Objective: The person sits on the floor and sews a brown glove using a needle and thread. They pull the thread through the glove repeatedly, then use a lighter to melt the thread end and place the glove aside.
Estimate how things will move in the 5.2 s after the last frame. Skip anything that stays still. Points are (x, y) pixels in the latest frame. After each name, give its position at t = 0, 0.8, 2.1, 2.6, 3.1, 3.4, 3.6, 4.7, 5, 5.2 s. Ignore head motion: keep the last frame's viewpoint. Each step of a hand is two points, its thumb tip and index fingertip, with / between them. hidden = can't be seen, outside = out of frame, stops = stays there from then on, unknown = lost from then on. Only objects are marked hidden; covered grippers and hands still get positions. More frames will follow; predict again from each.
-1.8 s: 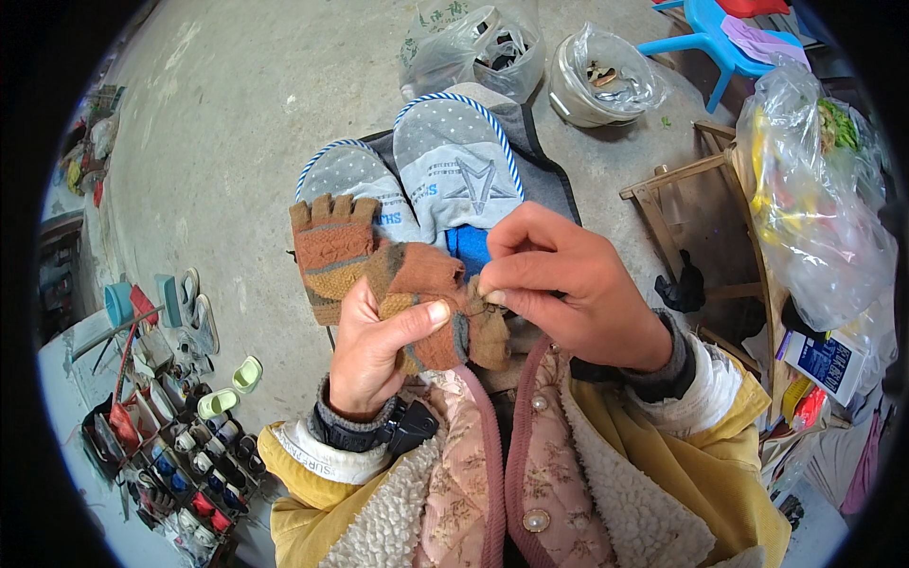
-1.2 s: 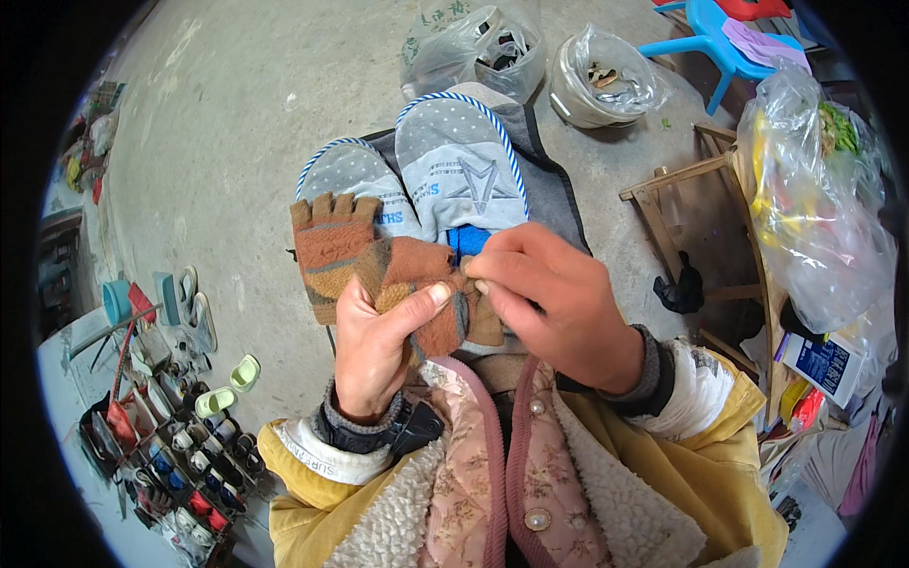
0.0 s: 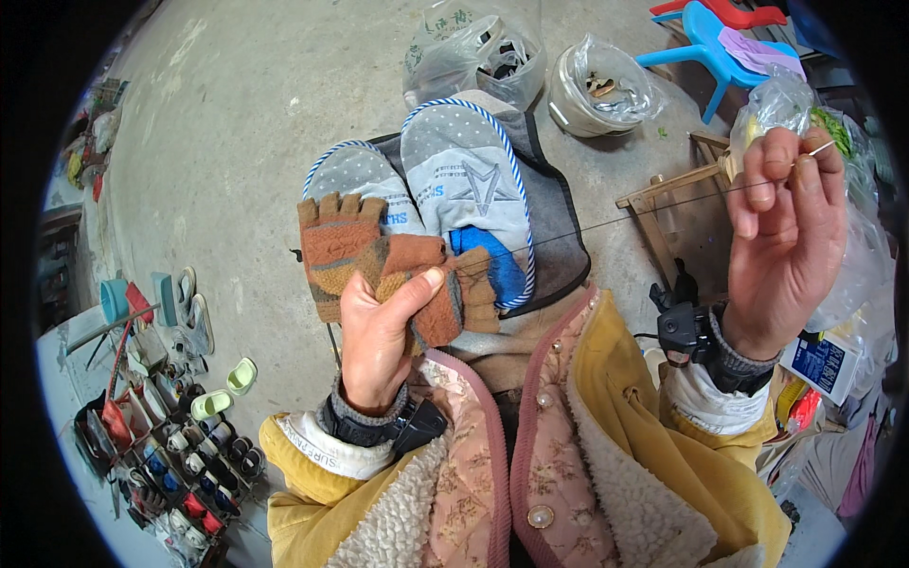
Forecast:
sewing needle with dark thread: (812, 152) (873, 192) hidden (479, 289) (477, 280) (478, 281) (481, 282) (461, 262) (458, 255) (584, 214)
left hand: (434, 272)/(428, 246) (434, 274)/(427, 247) (432, 276)/(428, 248) (433, 282)/(433, 240) (436, 288)/(433, 246) (437, 291)/(436, 248) (437, 292)/(437, 249) (448, 274)/(440, 240) (450, 273)/(441, 241) (442, 273)/(433, 241)
right hand: (812, 175)/(796, 128) (866, 207)/(861, 176) (869, 231)/(863, 196) (510, 290)/(507, 282) (512, 282)/(509, 273) (510, 282)/(507, 274) (508, 283)/(505, 274) (483, 286)/(473, 262) (480, 278)/(473, 257) (583, 221)/(578, 209)

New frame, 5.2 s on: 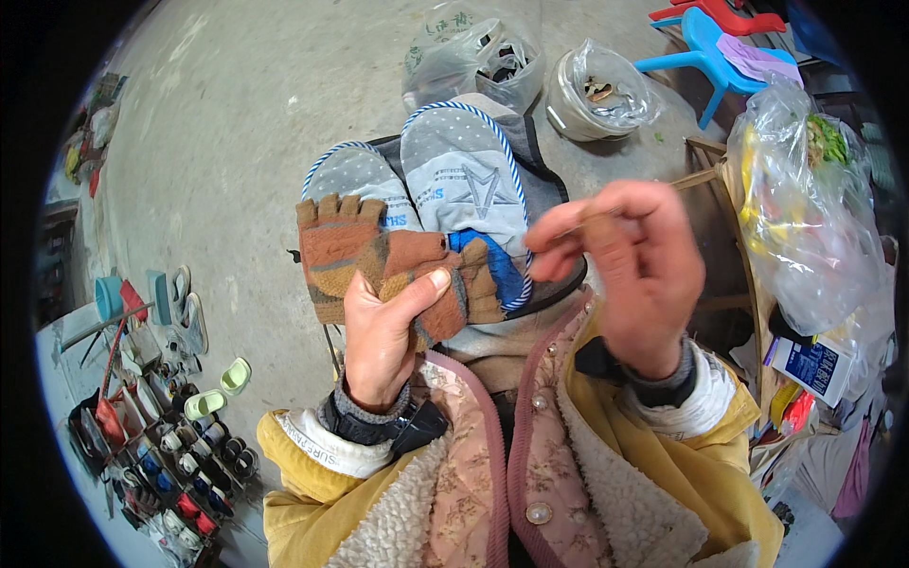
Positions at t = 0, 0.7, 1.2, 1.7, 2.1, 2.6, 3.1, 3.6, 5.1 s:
brown striped fingerless glove: (435, 283) (436, 290) (432, 280) (423, 276) (426, 274) (468, 249) (460, 244) (477, 242) (475, 248)
sewing needle with dark thread: (585, 219) (536, 196) hidden hidden hidden hidden (486, 213) (595, 220) (473, 222)
left hand: (442, 276)/(432, 244) (444, 283)/(434, 248) (439, 273)/(427, 241) (419, 264)/(402, 231) (427, 259)/(418, 229) (476, 238)/(471, 207) (457, 264)/(454, 220) (475, 248)/(478, 232) (449, 225)/(462, 237)
right hand: (584, 225)/(579, 214) (551, 192)/(538, 206) (584, 325)/(575, 304) (746, 477)/(746, 476) (867, 454)/(870, 442) (886, 358)/(888, 346) (494, 204)/(488, 210) (603, 215)/(591, 211) (503, 228)/(487, 217)

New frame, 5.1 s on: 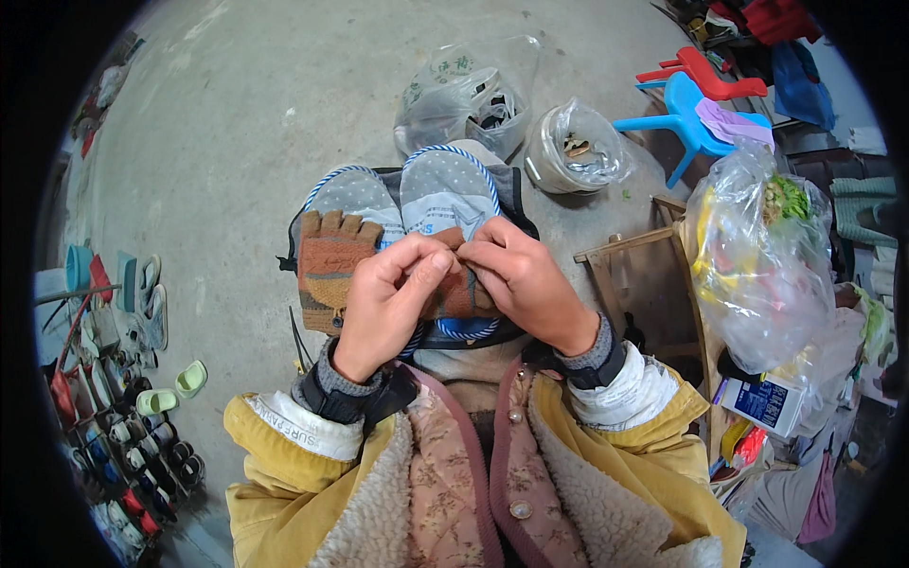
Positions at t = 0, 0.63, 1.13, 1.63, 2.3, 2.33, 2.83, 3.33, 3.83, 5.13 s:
sewing needle with dark thread: (457, 256) (532, 246) (532, 278) (524, 284) (624, 313) (631, 316) (763, 360) (579, 289) (458, 251) (516, 290)
left hand: (441, 255)/(449, 267) (412, 225)/(427, 238) (413, 217)/(434, 224) (468, 252)/(455, 219) (460, 255)/(446, 226) (461, 254)/(446, 226) (465, 250)/(442, 224) (425, 253)/(470, 258) (435, 262)/(442, 271) (437, 227)/(430, 196)
right hand: (482, 263)/(470, 253) (529, 249)/(522, 248) (534, 279)/(535, 280) (526, 287)/(530, 285) (612, 285)/(612, 275) (634, 288)/(634, 278) (778, 369)/(771, 347) (669, 453)/(642, 459) (481, 257)/(471, 247) (525, 292)/(521, 289)

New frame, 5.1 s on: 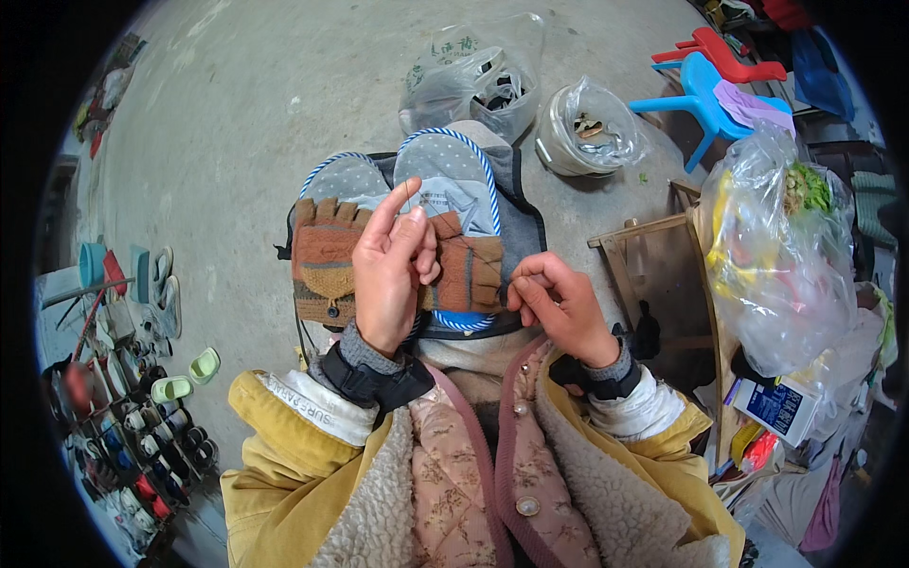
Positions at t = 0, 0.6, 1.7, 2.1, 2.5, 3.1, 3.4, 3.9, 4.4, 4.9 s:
sewing needle with dark thread: (511, 280) (517, 290) hidden hidden (452, 242) (477, 233) (506, 270) (503, 293) (501, 301) (579, 394)
left hand: (422, 215)/(418, 182) (463, 248)/(424, 178) (462, 240)/(445, 213) (419, 256)/(453, 263) (419, 259)/(427, 270) (397, 218)/(418, 230) (392, 209)/(419, 204) (456, 246)/(426, 182) (460, 246)/(433, 189) (458, 243)/(430, 195)
right hand: (520, 282)/(517, 278) (525, 293)/(520, 285) (668, 551)/(639, 526) (507, 393)/(488, 382) (478, 249)/(464, 238) (494, 240)/(481, 237) (516, 272)/(507, 273) (513, 294)/(504, 293) (516, 301)/(503, 293) (613, 438)/(599, 424)

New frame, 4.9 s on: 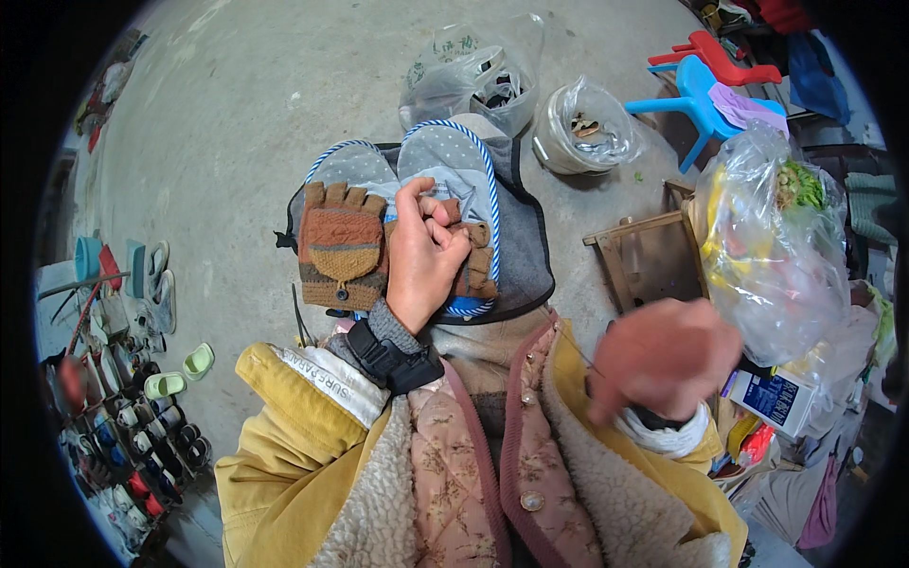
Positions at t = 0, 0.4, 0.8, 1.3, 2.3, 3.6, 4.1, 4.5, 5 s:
brown striped fingerless glove: (466, 256) (467, 255) (434, 241) (434, 241) (474, 246) stops
sewing needle with dark thread: (587, 365) (704, 488) hidden hidden hidden hidden hidden hidden hidden
purple lighter: hidden hidden hidden (753, 399) (643, 327) (475, 285) (466, 280) (461, 279) (474, 279)
left hand: (460, 231)/(434, 183) (462, 228)/(437, 189) (448, 243)/(479, 259) (438, 256)/(439, 259) (469, 281)/(472, 270) (463, 291)/(468, 279) stops
right hand: (625, 402)/(611, 388) (713, 492)/(692, 480) (657, 541)/(626, 547) (697, 344)/(689, 341) (648, 309)/(628, 307) (523, 246)/(499, 289) (521, 246)/(497, 287) (516, 242)/(497, 286) (544, 235)/(506, 288)

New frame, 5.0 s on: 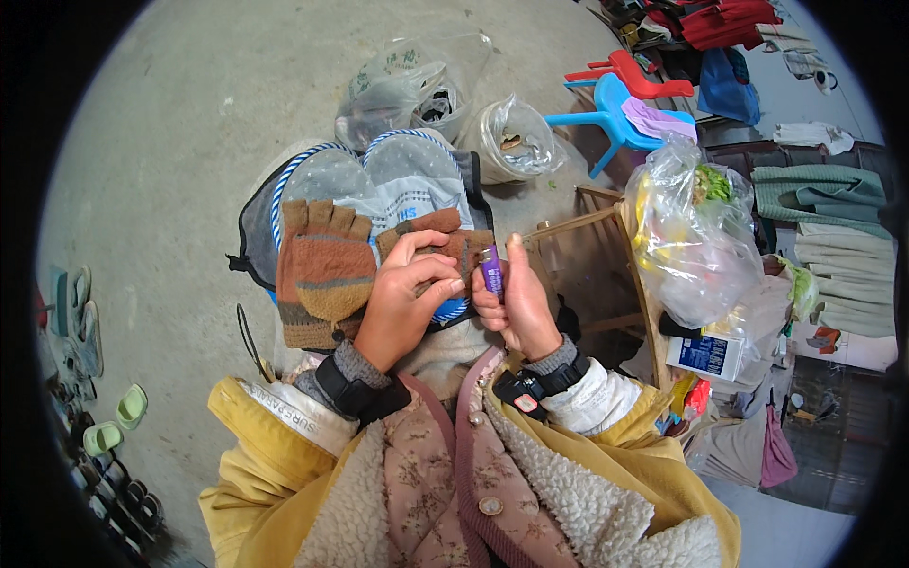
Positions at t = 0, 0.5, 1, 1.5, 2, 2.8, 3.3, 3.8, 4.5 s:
brown striped fingerless glove: (439, 244) (445, 254) (450, 262) (462, 254) (461, 255) (462, 257) (470, 262) (468, 269) (468, 270)
purple lighter: (491, 270) (515, 262) (502, 258) (527, 268) (519, 268) (522, 267) (533, 269) (529, 275) (521, 275)
left hand: (455, 285)/(455, 274) (441, 268)/(444, 267) (445, 269)/(442, 266) (455, 264)/(453, 263) (461, 268)/(460, 264) (458, 267)/(456, 268) (460, 274)/(458, 279) stops
right hand: (517, 235)/(486, 284) (523, 237)/(486, 266) (511, 235)/(480, 269) (519, 245)/(496, 289) stops

